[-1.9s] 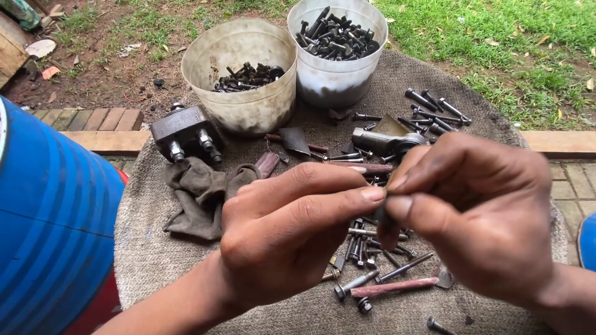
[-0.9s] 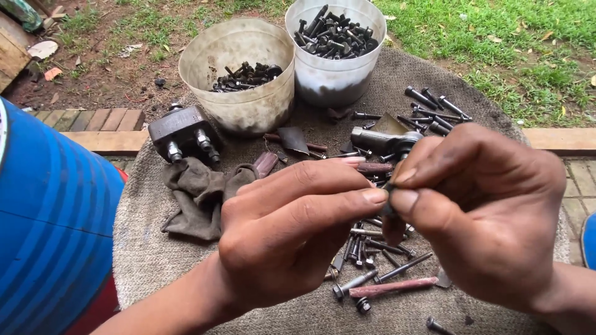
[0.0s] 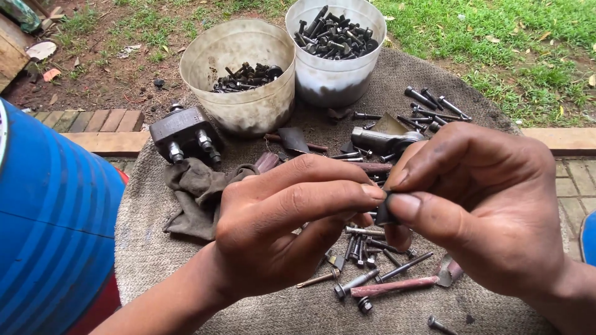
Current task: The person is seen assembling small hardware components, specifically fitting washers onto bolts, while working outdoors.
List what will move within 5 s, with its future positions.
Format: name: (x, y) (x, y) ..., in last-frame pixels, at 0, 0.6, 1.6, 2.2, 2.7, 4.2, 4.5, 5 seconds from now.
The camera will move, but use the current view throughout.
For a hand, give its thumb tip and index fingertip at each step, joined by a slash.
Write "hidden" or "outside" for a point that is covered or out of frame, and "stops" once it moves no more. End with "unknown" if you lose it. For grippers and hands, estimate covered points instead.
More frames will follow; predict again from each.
small dark folded sandpaper piece: (384, 209) (384, 192) (386, 192) (386, 189) (385, 187) (382, 197) (385, 197) (383, 210)
right hand: (393, 204)/(405, 191) (390, 198)/(410, 193) (387, 198)/(409, 196) (384, 204)/(403, 200) (391, 186)/(412, 188) (378, 246)/(378, 206) (386, 251)/(385, 204) (385, 248)/(385, 199)

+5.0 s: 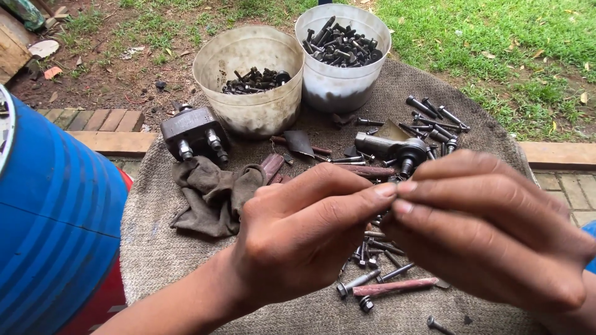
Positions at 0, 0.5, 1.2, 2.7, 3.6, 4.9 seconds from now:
flanged hex bolt: hidden hidden (356, 172) (373, 207) hidden hidden
small dark folded sandpaper piece: (389, 210) (389, 207) (418, 164) (378, 194) (386, 198) hidden
left hand: (371, 208)/(390, 191) (367, 209)/(391, 190) (349, 181)/(362, 154) (364, 203)/(371, 187) (364, 199)/(385, 192) (360, 193)/(397, 182)
right hand: (390, 247)/(393, 199) (385, 246)/(386, 222) (405, 172)/(432, 168) (379, 188)/(397, 186) (385, 204)/(407, 199) (386, 200)/(430, 191)

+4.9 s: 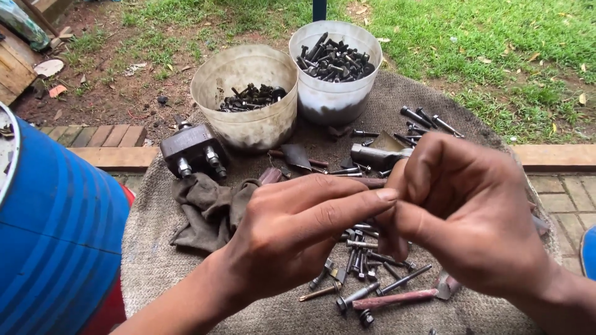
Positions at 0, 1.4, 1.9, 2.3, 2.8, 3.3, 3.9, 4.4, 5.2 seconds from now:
flanged hex bolt: hidden (371, 217) (362, 212) (360, 213) (356, 214) (354, 214) hidden hidden (355, 212)
small dark folded sandpaper piece: hidden (383, 200) (374, 200) (362, 197) (357, 204) (363, 199) (363, 205) (362, 209) (371, 213)
left hand: (353, 208)/(387, 197) (361, 214)/(371, 199) (359, 217)/(358, 203) (349, 205)/(352, 201) (347, 204)/(349, 198) (349, 209)/(352, 206) (351, 205)/(349, 204) (350, 210)/(353, 202) (349, 204)/(366, 169)
right hand: (379, 214)/(420, 205) (378, 212)/(419, 206) (374, 205)/(410, 196) (362, 211)/(355, 192) (361, 205)/(362, 195) (365, 202)/(382, 197) (365, 209)/(385, 203) (365, 212)/(389, 207) (367, 221)/(388, 215)

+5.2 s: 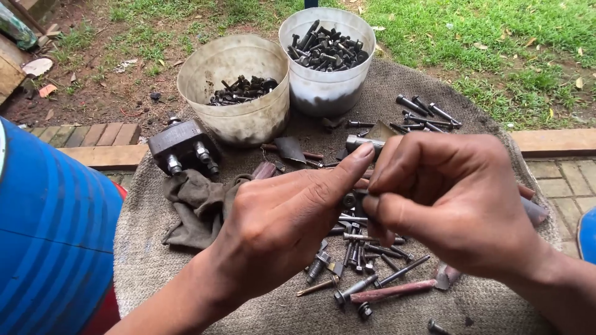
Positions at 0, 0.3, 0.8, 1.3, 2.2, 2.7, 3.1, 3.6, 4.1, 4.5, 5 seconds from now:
small dark folded sandpaper piece: (366, 200) (364, 193) (358, 202) (349, 187) (359, 184) (354, 184) (358, 183) (360, 187) (361, 183) stops
left hand: (342, 192)/(359, 154) (343, 194)/(363, 152) (340, 189)/(350, 147) (331, 194)/(342, 170) (342, 202)/(353, 166) (343, 196)/(346, 180) (338, 195)/(360, 178) (340, 197)/(358, 182) (345, 207)/(353, 198) (346, 210)/(347, 203) (344, 199)/(352, 195)
right hand: (362, 209)/(383, 203) (363, 196)/(384, 195) (360, 206)/(382, 207) (356, 184)/(368, 177) (367, 187)/(373, 178) (363, 187)/(357, 176) (368, 188)/(368, 172) (368, 188)/(369, 177) (371, 182)/(367, 174) (368, 185)/(369, 178) (368, 179)/(368, 173)

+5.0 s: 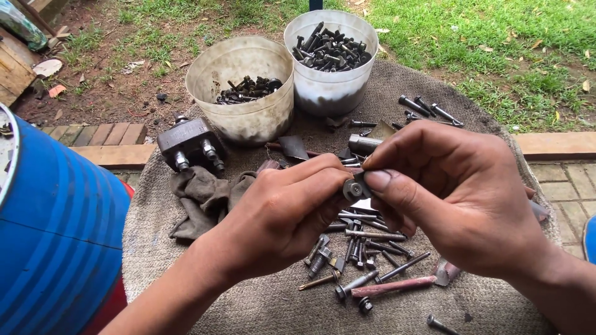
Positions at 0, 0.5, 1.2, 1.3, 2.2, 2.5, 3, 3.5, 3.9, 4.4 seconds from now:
flanged hex bolt: (354, 190) (348, 182) (331, 165) (334, 167) (337, 185) (347, 194) (340, 197) stops
small dark folded sandpaper piece: (361, 179) (358, 176) (345, 191) (356, 171) (341, 185) (345, 176) (356, 187) (355, 192) stops
left hand: (345, 197)/(354, 193) (342, 189)/(352, 180) (324, 172)/(329, 154) (334, 177)/(328, 170) (332, 193)/(316, 199) (339, 204)/(318, 213) (330, 209)/(315, 209) (337, 208)/(315, 214) (338, 207)/(312, 211) (336, 204)/(310, 210)
right hand: (369, 179)/(369, 173) (367, 178)/(368, 171) (351, 194)/(355, 190) (363, 177)/(364, 168) (348, 192)/(348, 189) (350, 180)/(349, 176) (356, 195)/(354, 186) (350, 204)/(356, 205) (350, 202)/(375, 215) (351, 203)/(381, 215)

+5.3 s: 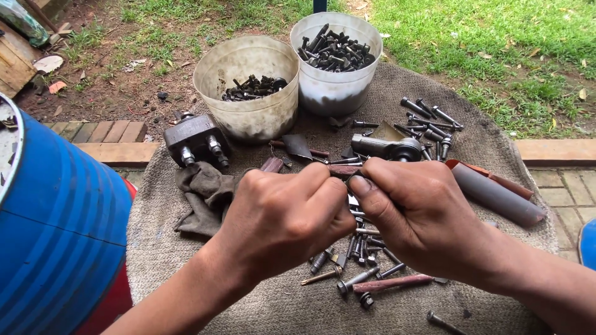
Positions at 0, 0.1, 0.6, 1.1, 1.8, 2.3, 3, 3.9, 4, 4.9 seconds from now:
flanged hex bolt: hidden hidden hidden hidden hidden (351, 190) (357, 194) (351, 192) (348, 191) (363, 194)
small dark folded sandpaper piece: (359, 173) (359, 172) (359, 172) (370, 179) (355, 191) (368, 195) (381, 198) (375, 188) (379, 191) (371, 208)
left hand: (343, 190)/(321, 207) (347, 194)/(320, 210) (351, 193)/(322, 206) (330, 187)/(314, 205) (357, 204)/(319, 214) (343, 195)/(333, 204) (354, 204)/(373, 170) (349, 187)/(353, 171) (353, 195)/(348, 169) (355, 188)/(366, 184)
right hand: (355, 187)/(388, 210) (356, 187)/(383, 211) (356, 182)/(387, 209) (380, 177)/(403, 203) (364, 194)/(384, 215) (378, 197)/(375, 202) (384, 195)/(379, 184) (377, 204)/(373, 188) (376, 208)/(374, 191) (369, 213)/(403, 201)

